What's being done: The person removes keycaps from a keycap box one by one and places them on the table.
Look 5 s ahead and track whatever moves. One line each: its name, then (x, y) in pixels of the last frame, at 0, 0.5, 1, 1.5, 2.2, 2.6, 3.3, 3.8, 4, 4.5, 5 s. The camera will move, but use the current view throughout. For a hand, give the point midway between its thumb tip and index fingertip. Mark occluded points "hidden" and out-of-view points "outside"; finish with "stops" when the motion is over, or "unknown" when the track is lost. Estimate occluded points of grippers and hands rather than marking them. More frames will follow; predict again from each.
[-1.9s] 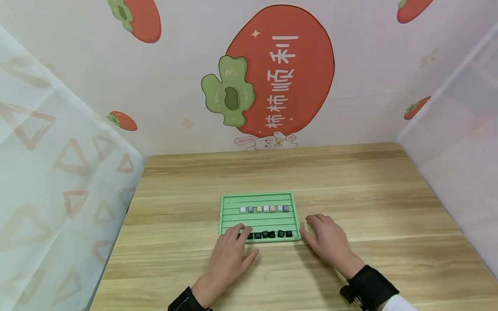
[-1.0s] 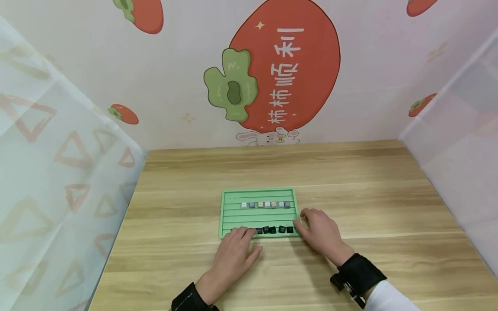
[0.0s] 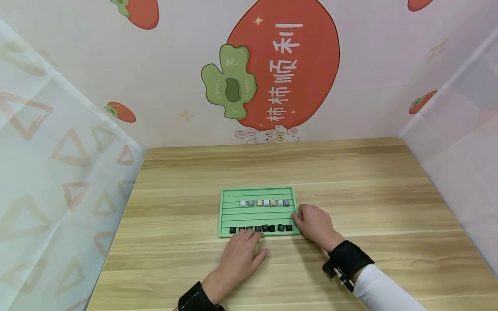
left hand: (262, 245) (266, 243) (266, 242) (267, 242) (275, 236) (279, 227) (285, 222) (287, 220) stops

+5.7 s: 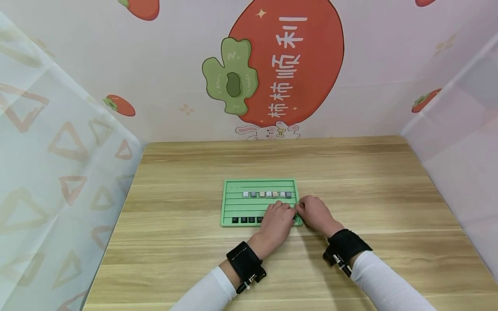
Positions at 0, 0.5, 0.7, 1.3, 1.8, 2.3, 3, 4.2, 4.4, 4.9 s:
black keycap: (295, 218) (295, 218) (296, 219) (299, 231) (299, 238) (299, 239) hidden (296, 239) stops
left hand: (292, 220) (294, 220) (294, 221) (297, 234) (298, 241) (297, 242) (298, 240) (292, 222) (290, 220) (285, 220)

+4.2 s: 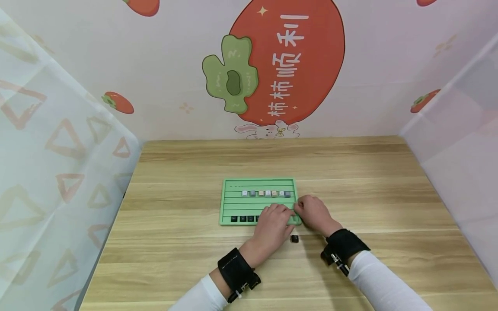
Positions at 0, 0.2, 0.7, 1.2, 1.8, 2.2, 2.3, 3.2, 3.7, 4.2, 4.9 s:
black keycap: (282, 217) (282, 217) (282, 217) (283, 218) (283, 218) (285, 218) (285, 217) (287, 220) (288, 226) (288, 233) (288, 236)
left hand: (291, 221) (290, 219) (284, 219) (280, 218) (277, 220) (279, 218) (281, 216) (284, 222) unknown

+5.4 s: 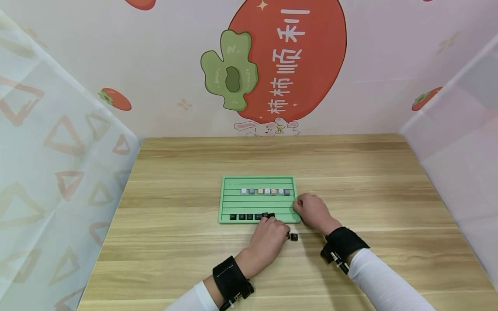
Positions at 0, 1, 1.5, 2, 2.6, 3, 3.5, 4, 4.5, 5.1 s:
left hand: (283, 240) (286, 241) (286, 234) (283, 226) (276, 217) stops

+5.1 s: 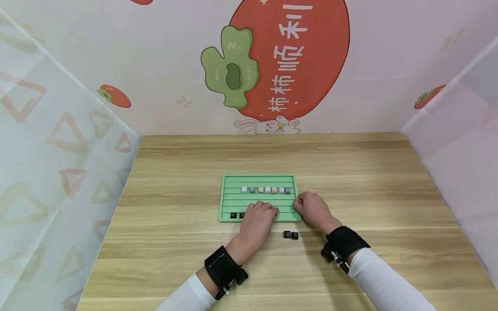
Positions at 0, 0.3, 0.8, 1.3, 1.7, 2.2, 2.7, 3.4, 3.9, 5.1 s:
black keycap: (276, 214) (276, 216) (277, 219) (277, 222) (279, 227) (281, 230) (282, 233) stops
left hand: (273, 216) (273, 217) (274, 221) (275, 227) (277, 230) (279, 234) (280, 237) (279, 239) (278, 240) (274, 223)

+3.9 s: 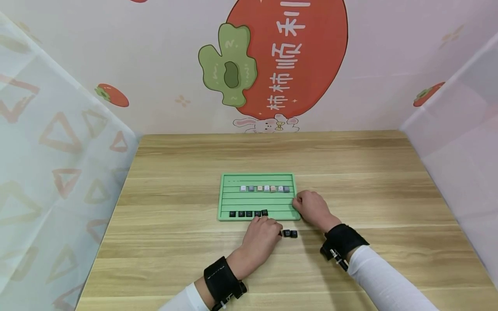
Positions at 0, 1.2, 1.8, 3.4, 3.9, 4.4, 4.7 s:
left hand: (277, 238) (272, 222) (270, 215) (264, 213) (264, 213) (266, 215) (267, 217)

